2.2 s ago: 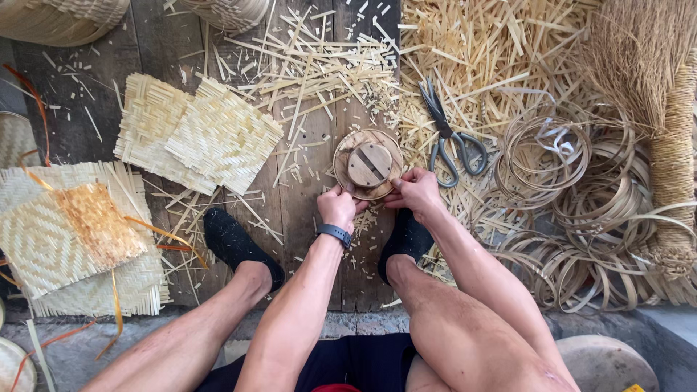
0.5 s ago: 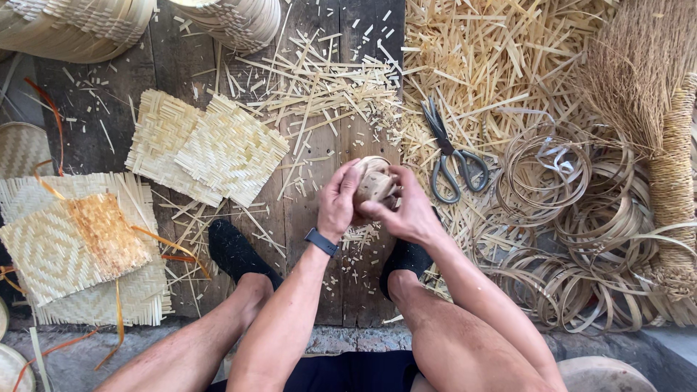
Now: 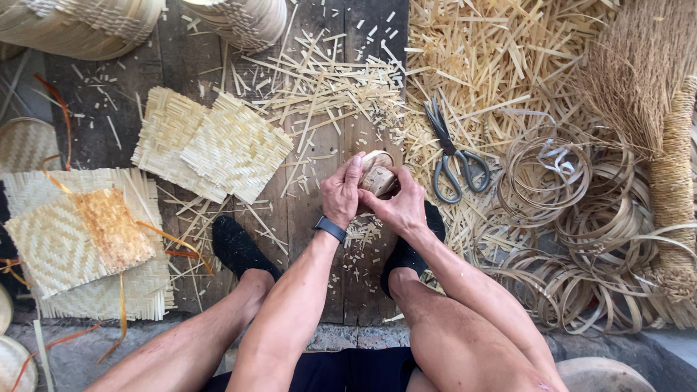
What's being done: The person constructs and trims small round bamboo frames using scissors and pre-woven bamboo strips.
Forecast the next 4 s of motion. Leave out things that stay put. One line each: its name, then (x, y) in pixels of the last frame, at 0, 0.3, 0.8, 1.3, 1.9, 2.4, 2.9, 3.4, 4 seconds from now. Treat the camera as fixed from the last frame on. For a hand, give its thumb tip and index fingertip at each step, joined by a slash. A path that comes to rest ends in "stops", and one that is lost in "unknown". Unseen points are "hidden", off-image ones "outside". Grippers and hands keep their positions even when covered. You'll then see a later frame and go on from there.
small round woven bamboo tray: (371, 173) (372, 175) (370, 180) (325, 170) (336, 174) (358, 176) (317, 66) outside outside
round wooden mold with handle: (378, 179) (377, 179) (374, 185) (401, 180) (387, 194) (362, 180) stops
left hand: (356, 162)/(360, 154) (354, 161)/(360, 154) (355, 157)/(360, 160) (292, 137)/(296, 163) (308, 142)/(317, 142) (364, 154)/(348, 136) (318, 115)/(328, 104) outside outside
right hand: (360, 194)/(389, 171) (358, 195)/(388, 167) (355, 203)/(380, 171) (414, 195)/(417, 167) (402, 197)/(407, 191) (405, 195)/(407, 191) (402, 197)/(403, 193) stops

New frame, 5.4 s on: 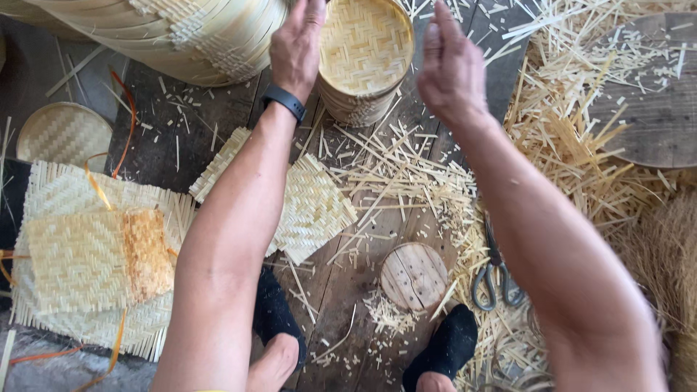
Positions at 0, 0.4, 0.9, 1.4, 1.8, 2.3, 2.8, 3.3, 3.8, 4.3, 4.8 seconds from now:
small woven bamboo mat: (306, 208) (309, 203) (326, 202) (369, 214) (415, 275) (417, 280) (436, 289) (414, 276) (407, 269) (401, 261) (401, 261)
bunch of bamboo rings: (580, 324) (580, 324) (580, 324) (580, 324) (580, 324) (580, 324) (580, 324) (580, 324) (592, 321) (597, 326) (551, 315)
left hand: (316, 5)/outside (301, 212)/(260, 214) (306, 213)/(266, 215) (332, 244)/(334, 238) (382, 278)/(372, 264) (383, 275)/(374, 268) (423, 328)/(424, 327) (380, 273)/(372, 264) (383, 275)/(366, 253) (425, 277)/(405, 258) (569, 352)/(573, 338)
right hand: (432, 25)/(440, 1) (517, 335)/(521, 311) (476, 351)/(475, 335) (468, 312)/(459, 299) (439, 292)/(444, 286) (428, 306)/(447, 288) (417, 319)/(420, 298) (410, 318)/(416, 290) (551, 331)/(578, 332) (581, 365)/(587, 358) (541, 372)/(552, 358)

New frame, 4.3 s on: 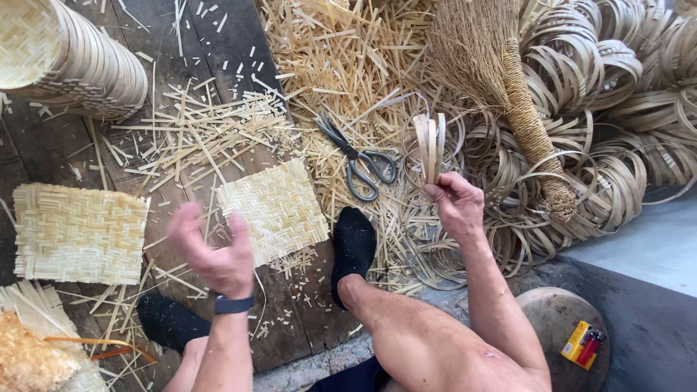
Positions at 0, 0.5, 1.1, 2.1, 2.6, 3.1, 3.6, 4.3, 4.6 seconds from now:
single bamboo ring: hidden hidden hidden hidden (421, 176) (405, 224) (323, 295) (221, 253) (238, 262)
bunch of bamboo rings: (429, 149) (384, 166) (405, 158) (436, 167) (407, 177) (426, 165) stops
left hand: (235, 210)/(196, 206) (390, 185)/(392, 172) (387, 193)/(385, 175) (376, 212)/(373, 197) (403, 189)/(399, 174) (377, 196)/(378, 181) (219, 192)/(251, 255) (139, 233)/(163, 240) (199, 217)/(194, 239)
right hand: (426, 187)/(429, 179) (389, 216)/(387, 199) (392, 200)/(395, 198) (430, 194)/(422, 191) (416, 206)/(410, 197) (415, 184)/(422, 172) (288, 259)/(280, 254) (252, 191)/(246, 212) (241, 205)/(275, 230)

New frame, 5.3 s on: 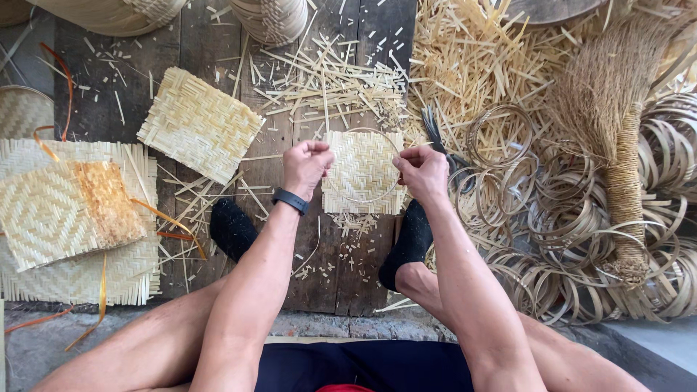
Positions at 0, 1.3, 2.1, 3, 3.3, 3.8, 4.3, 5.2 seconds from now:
small woven bamboo mat: (364, 172) (374, 166) (375, 170) (386, 165) (384, 163) (373, 167) (371, 166) (374, 161)
single bamboo ring: (363, 166) (375, 171) (376, 175) (387, 167) (385, 164) (373, 167) stops
left hand: (331, 153)/(328, 147) (344, 165)/(337, 160) (347, 159)/(336, 162) (387, 129)/(383, 130) (386, 128)/(376, 132) (374, 129)/(366, 133) (347, 145)/(345, 143) (354, 190)/(366, 184)
right hand: (396, 160)/(401, 156) (411, 163)/(411, 161) (411, 167)/(414, 165) (378, 188)/(378, 204) (416, 145)/(422, 150) (400, 143)/(408, 152) (456, 112)/(442, 124) (438, 185)/(438, 184)

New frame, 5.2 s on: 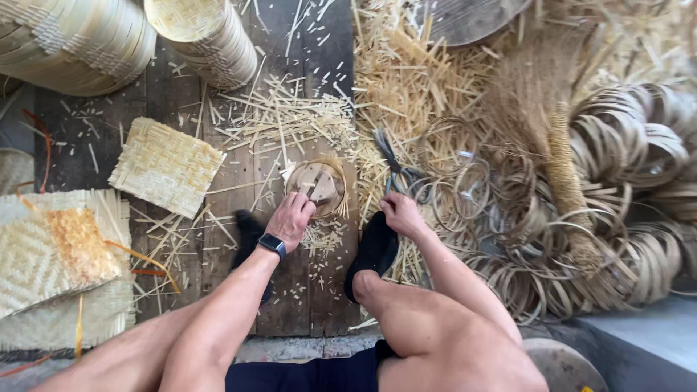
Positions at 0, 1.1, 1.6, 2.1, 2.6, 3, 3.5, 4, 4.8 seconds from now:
round wooden mold with handle: (316, 185) (325, 181) (330, 182) (332, 184) (329, 185) (331, 186) (328, 187) (327, 187) (322, 189)
metal scissors: (395, 169) (387, 181) (382, 177) (375, 177) (373, 179) (374, 179) (373, 179) (377, 185) (378, 183)
single bamboo ring: (318, 187) (326, 180) (330, 181) (332, 183) (329, 184) (331, 185) (328, 187) (327, 187) (321, 188)
left hand: (304, 214)/(312, 208) (346, 197)/(321, 163) (351, 199)/(335, 165) (345, 204)/(344, 173) (344, 203)/(338, 169) (347, 202)/(330, 167) (337, 206)/(338, 172) (341, 206)/(334, 172) (340, 205)/(321, 171)
right hand: (383, 202)/(385, 202) (384, 199)/(408, 188) (386, 193)/(408, 180) (389, 193)/(404, 180) (391, 190)/(401, 177) (385, 190)/(402, 178) (386, 193)/(400, 180) (390, 193)/(404, 188) (382, 199)/(405, 184)

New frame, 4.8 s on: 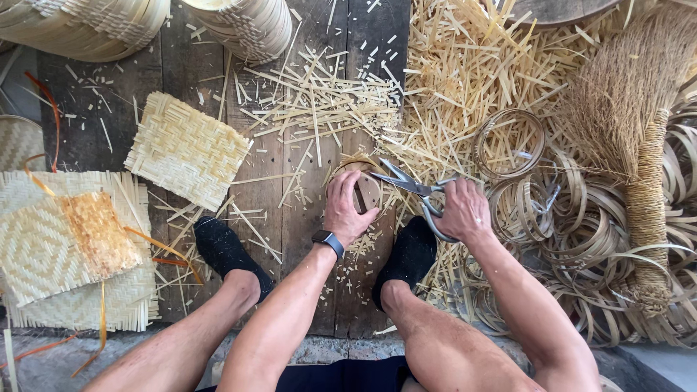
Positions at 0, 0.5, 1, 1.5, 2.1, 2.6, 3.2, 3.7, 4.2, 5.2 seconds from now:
round wooden mold with handle: (356, 192) (358, 191) (359, 194) (358, 195) (356, 195) (358, 198) (372, 208) (366, 199) (363, 194) (404, 202)
small woven bamboo mat: (356, 187) (358, 187) (359, 190) (358, 193) (356, 195) (358, 198) (372, 208) (366, 201) (362, 196) (334, 189)
metal scissors: (423, 191) (415, 186) (417, 187) (410, 186) (409, 185) (453, 162) stops
single bamboo ring: (356, 191) (358, 191) (359, 193) (358, 194) (356, 195) (358, 198) (372, 208) (366, 201) (362, 196) (334, 189)
left hand: (376, 210)/(358, 172) (381, 211)/(366, 171) (381, 212)/(359, 170) (377, 214)/(371, 173) (367, 219)/(384, 191) (350, 169)/(339, 164) (367, 176)/(363, 173) (344, 197)/(342, 202) (346, 208)/(352, 207) (311, 157)/(309, 175)
right hand: (423, 206)/(452, 190) (417, 202)/(443, 185) (424, 203)/(445, 187) (417, 202)/(440, 183) (418, 192)/(439, 186) (452, 190)/(473, 171) (395, 195)/(398, 196) (390, 206)/(395, 206) (382, 207)/(387, 209) (417, 212)/(418, 194)

